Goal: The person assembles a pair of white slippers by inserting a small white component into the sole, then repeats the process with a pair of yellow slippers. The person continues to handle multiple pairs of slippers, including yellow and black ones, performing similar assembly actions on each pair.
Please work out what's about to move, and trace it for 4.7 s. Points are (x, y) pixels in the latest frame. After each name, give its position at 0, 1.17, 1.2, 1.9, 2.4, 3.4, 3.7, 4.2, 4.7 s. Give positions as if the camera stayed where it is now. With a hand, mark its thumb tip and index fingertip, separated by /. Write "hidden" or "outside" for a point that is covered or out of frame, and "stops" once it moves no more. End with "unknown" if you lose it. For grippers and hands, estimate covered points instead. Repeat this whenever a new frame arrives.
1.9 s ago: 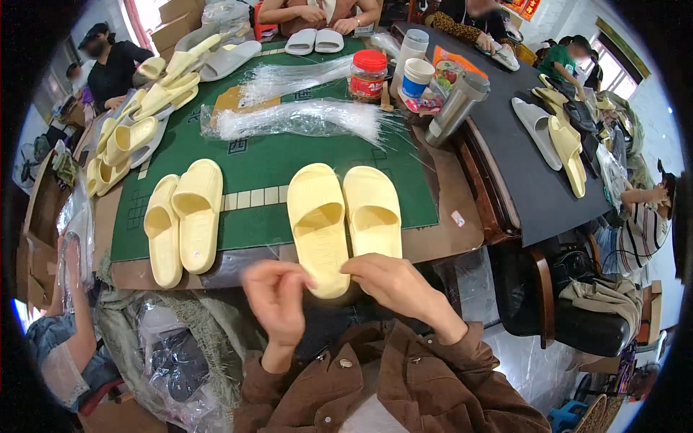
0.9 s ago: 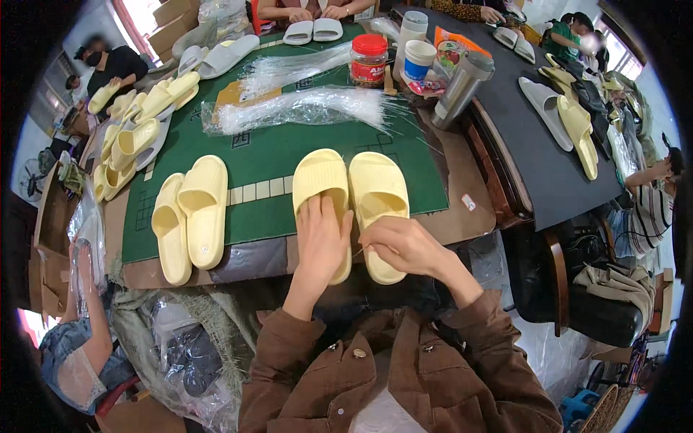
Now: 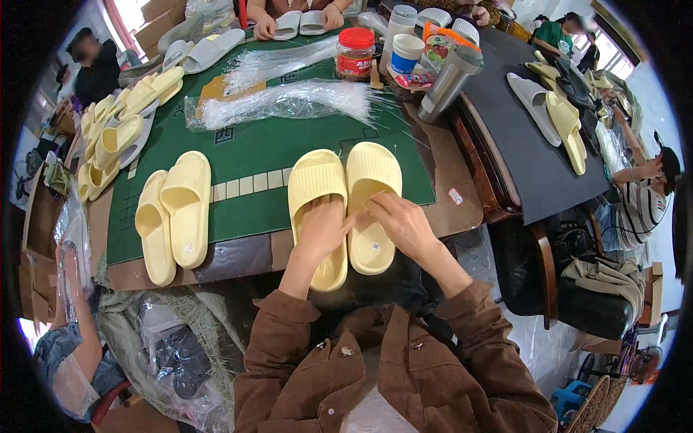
thin white plastic tie: (355, 221) (337, 146) (337, 146) (336, 143) (336, 142) (334, 142) (330, 140) (340, 135) (334, 132)
left hand: (362, 216)/(335, 204) (362, 203)/(341, 205) (362, 203)/(342, 204) (346, 200)/(333, 198) (332, 145)/(335, 143) (327, 138)/(324, 136) (326, 140)/(324, 141) (338, 144)/(335, 145) (332, 144)/(330, 145)
right hand: (380, 219)/(371, 205) (333, 129)/(338, 131) (330, 129)/(338, 131) (329, 144)/(338, 144) (340, 131)/(344, 136) (340, 131)/(339, 132) (336, 133)/(335, 134) (345, 126)/(344, 128) (343, 125)/(342, 119)

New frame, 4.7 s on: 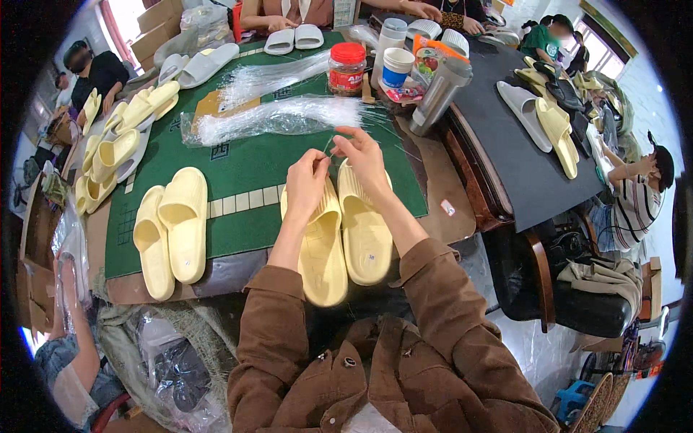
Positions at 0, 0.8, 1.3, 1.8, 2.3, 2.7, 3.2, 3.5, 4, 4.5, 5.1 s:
yellow slipper (left foot): (319, 240) (319, 240) (319, 230) (302, 226) (212, 236) (139, 239) (127, 242) stops
yellow slipper (right foot): (366, 224) (366, 224) (367, 218) (360, 215) (266, 211) (168, 216) (152, 219) stops
yellow slipper (left foot): (559, 137) (559, 137) (559, 137) (559, 137) (559, 137) (559, 137) (559, 137) (562, 133) (569, 143) (411, 160) (336, 220)
yellow slipper (right foot): hidden hidden hidden hidden hidden hidden (554, 114) (554, 114) (550, 136) (486, 168) (403, 187)
thin white plastic tie: hidden hidden hidden hidden (506, 163) (521, 174) hidden hidden hidden hidden hidden
left hand: (326, 159)/(325, 160) (320, 156)/(321, 148) (350, 243)/(345, 214) (339, 232)/(340, 204) (244, 231)/(243, 207) (159, 240)/(158, 216) (136, 236)/(128, 224) (183, 217)/(179, 202) (246, 203)/(250, 171) (313, 230)/(309, 194) (321, 237)/(302, 198)
right hand: (337, 140)/(336, 135) (473, 109)/(468, 110) (547, 151)/(549, 149) (508, 158)/(506, 155) (512, 158)/(511, 157) (507, 159)/(507, 156) (560, 153)/(562, 153) (555, 136)/(554, 133) (582, 148)/(579, 144) (418, 185)/(419, 176) (422, 176)/(426, 151)

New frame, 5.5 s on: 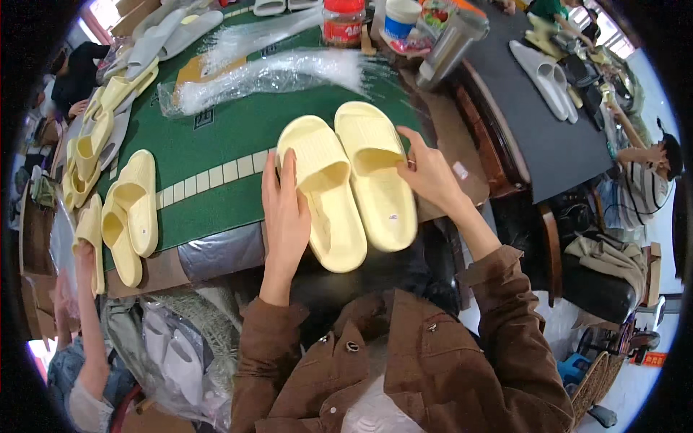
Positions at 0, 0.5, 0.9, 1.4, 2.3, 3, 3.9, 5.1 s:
yellow slipper (left foot): (323, 192) (309, 189) (308, 192) (304, 189) (304, 189) (305, 192) (308, 184) (308, 184)
yellow slipper (right foot): (377, 175) (361, 183) (360, 182) (365, 178) (365, 178) (364, 176) (366, 176) (370, 184)
thin white plastic tie: hidden (463, 205) (463, 186) (460, 148) (592, 216) (353, 187) hidden (310, 104)
left hand: (290, 195)/(287, 153) (284, 194)/(279, 151) (285, 189)/(278, 148) (362, 229)/(374, 185) (327, 254)/(331, 244) (345, 203)/(316, 173) (346, 168)/(325, 158) (352, 164)/(331, 164)
right hand: (403, 164)/(402, 136) (390, 175)/(389, 136) (388, 177)/(387, 136) (435, 220)/(416, 224) (569, 220)/(568, 215) (364, 186)/(360, 169) (352, 165)/(351, 157) (314, 93)/(312, 97)

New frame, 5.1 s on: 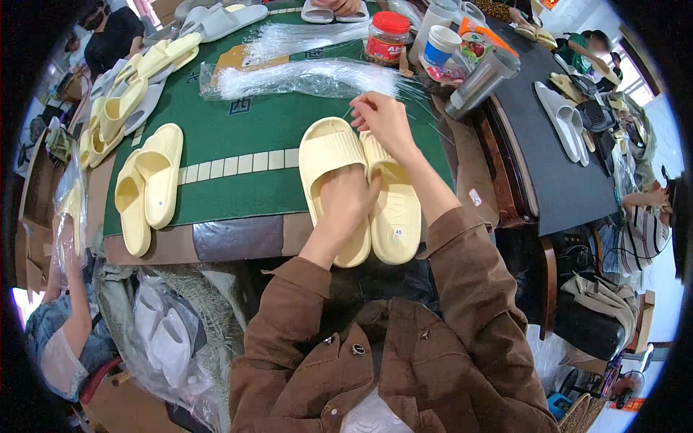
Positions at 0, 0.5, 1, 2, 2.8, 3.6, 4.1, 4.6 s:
thin white plastic tie: (349, 113) (349, 110) (349, 108) (356, 112) (354, 110) (351, 118) (364, 105) (364, 120)
left hand: (378, 176)/(358, 173) (381, 178)/(356, 178) (352, 179)/(347, 172) (355, 115)/(351, 116) (345, 111)/(345, 107) (347, 116)/(346, 116) (344, 118)/(344, 119) (352, 126)/(350, 126)
right hand: (354, 103)/(351, 107) (324, 127)/(334, 127) (349, 109)/(347, 119) (360, 104)/(354, 106) (365, 109)/(360, 106) (357, 116)/(355, 112) (384, 99)/(385, 98) (546, 121)/(540, 102)

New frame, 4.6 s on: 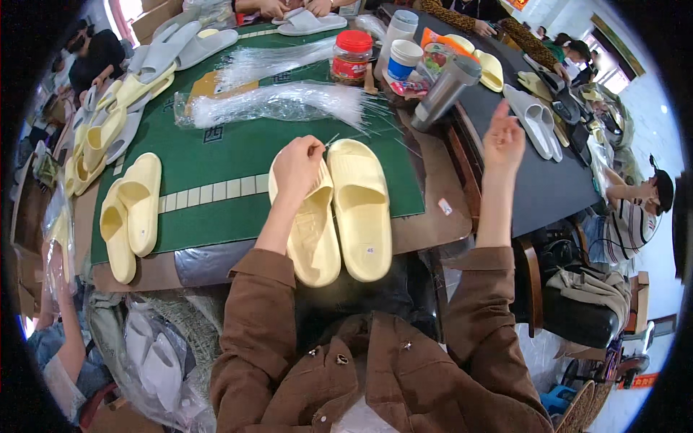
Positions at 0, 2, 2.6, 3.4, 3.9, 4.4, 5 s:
yellow slipper (left foot): (309, 219) (190, 202) (177, 211) (142, 220) stops
yellow slipper (right foot): (360, 208) (233, 202) (224, 201) (174, 204) (174, 210) stops
grey-white slipper (left foot): (528, 120) (522, 141) (445, 211) (277, 212) (281, 215) (313, 217) (313, 214)
grey-white slipper (right foot): (548, 128) (541, 138) (488, 185) (334, 198) (364, 197) stops
left hand: (319, 147)/(317, 148) (210, 205)/(211, 173) (200, 199)/(200, 171) (182, 210)/(170, 183) (309, 182)/(304, 155) (341, 191)/(337, 161) (335, 181)/(327, 155)
right hand: (511, 122)/(505, 105) (534, 136)/(541, 140) (479, 204)/(487, 203) (354, 191)/(345, 174) (567, 41)/(542, 4) (359, 137)/(357, 127) (368, 130)/(363, 123)

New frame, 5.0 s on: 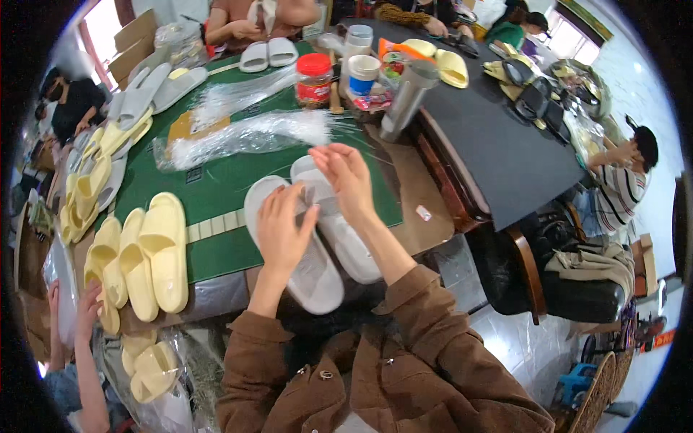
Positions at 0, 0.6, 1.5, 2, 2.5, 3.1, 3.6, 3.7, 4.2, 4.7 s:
thin white plastic tie: (306, 184) (219, 213) (331, 246) hidden hidden hidden hidden hidden hidden hidden
left hand: (310, 207)/(298, 182) (264, 226)/(268, 224) (307, 258)/(313, 250) (322, 237)/(293, 213) (325, 240)/(288, 220) (338, 237)/(308, 213) (329, 218)/(309, 215) (329, 217)/(310, 217) (329, 217)/(314, 225) (330, 220)/(314, 224)
right hand: (335, 153)/(330, 146) (403, 166)/(385, 153) (360, 219)/(353, 217) (337, 211)/(336, 201) (330, 210)/(333, 205) (325, 207)/(327, 214) (324, 208)/(324, 213) (327, 213)/(326, 215) (303, 168)/(314, 161) (287, 170)/(290, 169)

